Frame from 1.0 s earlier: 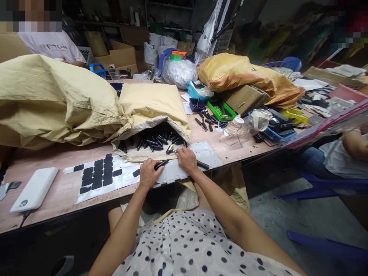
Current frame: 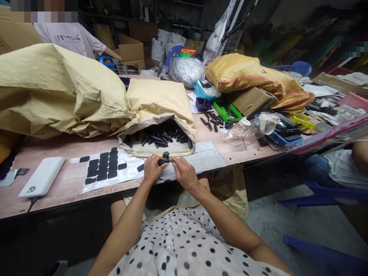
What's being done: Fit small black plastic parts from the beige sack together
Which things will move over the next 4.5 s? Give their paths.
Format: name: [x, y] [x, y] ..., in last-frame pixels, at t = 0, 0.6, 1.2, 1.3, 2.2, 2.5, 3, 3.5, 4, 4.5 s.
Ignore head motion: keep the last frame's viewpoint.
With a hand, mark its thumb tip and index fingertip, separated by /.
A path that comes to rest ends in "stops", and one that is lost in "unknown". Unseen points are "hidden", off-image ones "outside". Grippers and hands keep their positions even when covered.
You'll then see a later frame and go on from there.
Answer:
small hammer with black handle: [181, 170] [191, 161] [190, 159] [190, 159] [190, 159] [190, 159] [191, 160] [183, 168] [179, 172] [190, 159]
black pen-shaped plastic part: [162, 162] [165, 162] [167, 166] [174, 179] hidden hidden hidden hidden hidden hidden
black pen-shaped plastic part: hidden hidden hidden hidden hidden [143, 144] [161, 161] stops
left hand: [165, 163]/[164, 162] [165, 163]/[164, 161] [168, 169]/[168, 169] [173, 181]/[174, 179] unknown
right hand: [173, 163]/[169, 158] [180, 153]/[178, 151] [179, 154]/[177, 151] [179, 154]/[177, 151] [179, 154]/[177, 151] [179, 154]/[177, 151] [179, 153]/[177, 151] [175, 161]/[171, 157] [171, 164]/[166, 160] [178, 153]/[177, 152]

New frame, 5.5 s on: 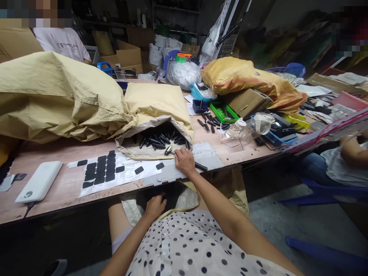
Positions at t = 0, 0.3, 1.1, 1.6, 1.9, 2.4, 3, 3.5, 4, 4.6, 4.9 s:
small hammer with black handle: [187, 159] [187, 160] [186, 160] [186, 160] [185, 161] [181, 171] [186, 160] stops
black pen-shaped plastic part: hidden hidden [141, 143] [159, 164] [159, 164] [159, 164] [160, 165] [157, 161] hidden hidden hidden
left hand: [164, 201]/[165, 197] [172, 200]/[175, 198] [141, 146]/[140, 146] [159, 165]/[159, 162] [159, 165]/[160, 163] [160, 165]/[161, 162] [161, 166]/[161, 163] [157, 162]/[159, 164] [168, 203]/[170, 200] [173, 199]/[175, 201] [146, 144]/[146, 144]
right hand: [175, 155]/[173, 153] [175, 155]/[174, 153] [174, 155]/[173, 154] [174, 155]/[173, 153] [175, 154]/[172, 152] [173, 163]/[168, 162] [174, 154]/[172, 153] stops

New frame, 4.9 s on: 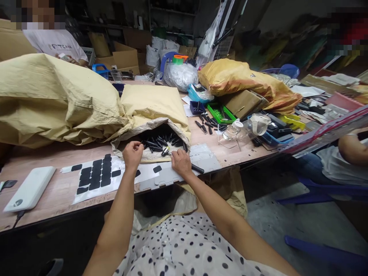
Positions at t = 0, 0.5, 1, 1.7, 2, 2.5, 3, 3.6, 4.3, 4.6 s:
small hammer with black handle: [183, 161] [183, 161] [182, 163] [176, 172] [174, 174] [184, 161] stops
black pen-shaped plastic part: hidden [146, 155] [155, 166] [155, 166] [154, 167] [156, 165] [159, 172] hidden hidden hidden
left hand: [144, 147]/[144, 146] [147, 156]/[146, 154] [155, 168]/[156, 165] [156, 167]/[157, 165] [155, 167]/[157, 165] [156, 166]/[156, 166] [159, 173]/[160, 175] [161, 205]/[163, 203] [145, 145]/[150, 143] [147, 155]/[148, 152]
right hand: [171, 156]/[172, 155] [171, 156]/[171, 155] [172, 157]/[168, 155] [168, 165]/[163, 161] [165, 165]/[161, 163] [172, 157]/[170, 154] stops

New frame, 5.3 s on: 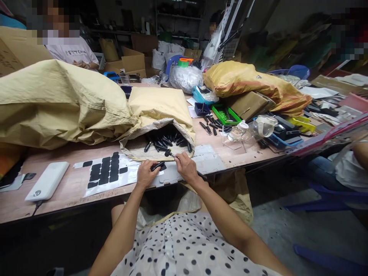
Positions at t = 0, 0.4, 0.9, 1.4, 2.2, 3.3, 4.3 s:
small hammer with black handle: [186, 166] [178, 175] [177, 174] [185, 161] [185, 161] [185, 161] [178, 174]
black pen-shaped plastic part: [157, 165] [156, 166] [156, 167] [157, 165] [167, 196] hidden hidden
black pen-shaped plastic part: hidden hidden hidden hidden hidden [153, 157] [157, 166]
left hand: [157, 167]/[158, 165] [157, 167]/[158, 166] [158, 167]/[159, 166] [158, 167]/[158, 166] [165, 199]/[167, 198] [152, 158]/[152, 157] [158, 168]/[159, 166]
right hand: [175, 158]/[173, 158] [170, 165]/[166, 164] [166, 165]/[164, 165] [173, 158]/[172, 157] [172, 158]/[172, 157] [172, 158]/[172, 157] [169, 165]/[165, 163]

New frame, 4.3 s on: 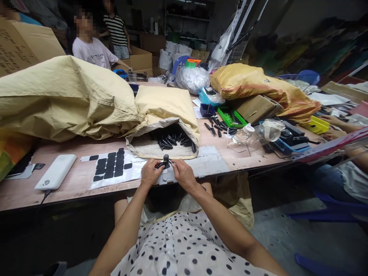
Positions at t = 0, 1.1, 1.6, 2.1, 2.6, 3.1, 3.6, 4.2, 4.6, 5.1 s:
small hammer with black handle: [181, 172] [187, 162] [188, 162] [188, 161] [187, 162] [188, 162] [182, 169] [182, 174] [189, 162] [189, 161]
black pen-shaped plastic part: [160, 164] [161, 163] [170, 197] hidden hidden hidden hidden hidden hidden hidden
black pen-shaped plastic part: hidden hidden hidden hidden [164, 147] [161, 163] [160, 163] [159, 165] [160, 164] [159, 161]
left hand: [161, 166]/[162, 164] [161, 164]/[161, 166] [168, 200]/[170, 198] [169, 160]/[171, 161] [163, 149]/[164, 148] [161, 165]/[161, 164] [160, 165]/[161, 163] [160, 165]/[161, 164] [161, 165]/[161, 164] [157, 160]/[157, 167]
right hand: [172, 164]/[168, 161] [175, 158]/[175, 157] [175, 158]/[175, 157] [174, 158]/[175, 157] [174, 158]/[174, 157] [176, 158]/[175, 157] [173, 162]/[169, 159] [170, 165]/[166, 162] [178, 156]/[175, 154] [177, 157]/[175, 155]

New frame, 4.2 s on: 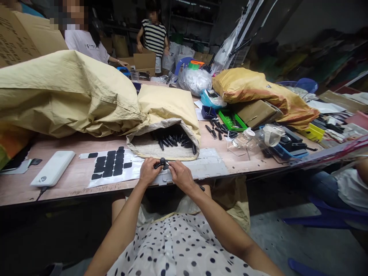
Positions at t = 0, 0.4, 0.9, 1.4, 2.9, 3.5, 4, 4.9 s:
small hammer with black handle: [181, 175] [189, 163] [189, 163] stops
black pen-shaped plastic part: [158, 165] [160, 164] [159, 161] [169, 197] hidden hidden hidden hidden
left hand: [160, 166]/[161, 164] [160, 165]/[160, 164] [157, 160]/[157, 167] [169, 196]/[170, 195] [159, 163]/[159, 161] [160, 159]/[159, 161] [160, 159]/[160, 163] [162, 164]/[163, 162]
right hand: [170, 166]/[166, 163] [178, 157]/[175, 155] [177, 158]/[175, 155] stops

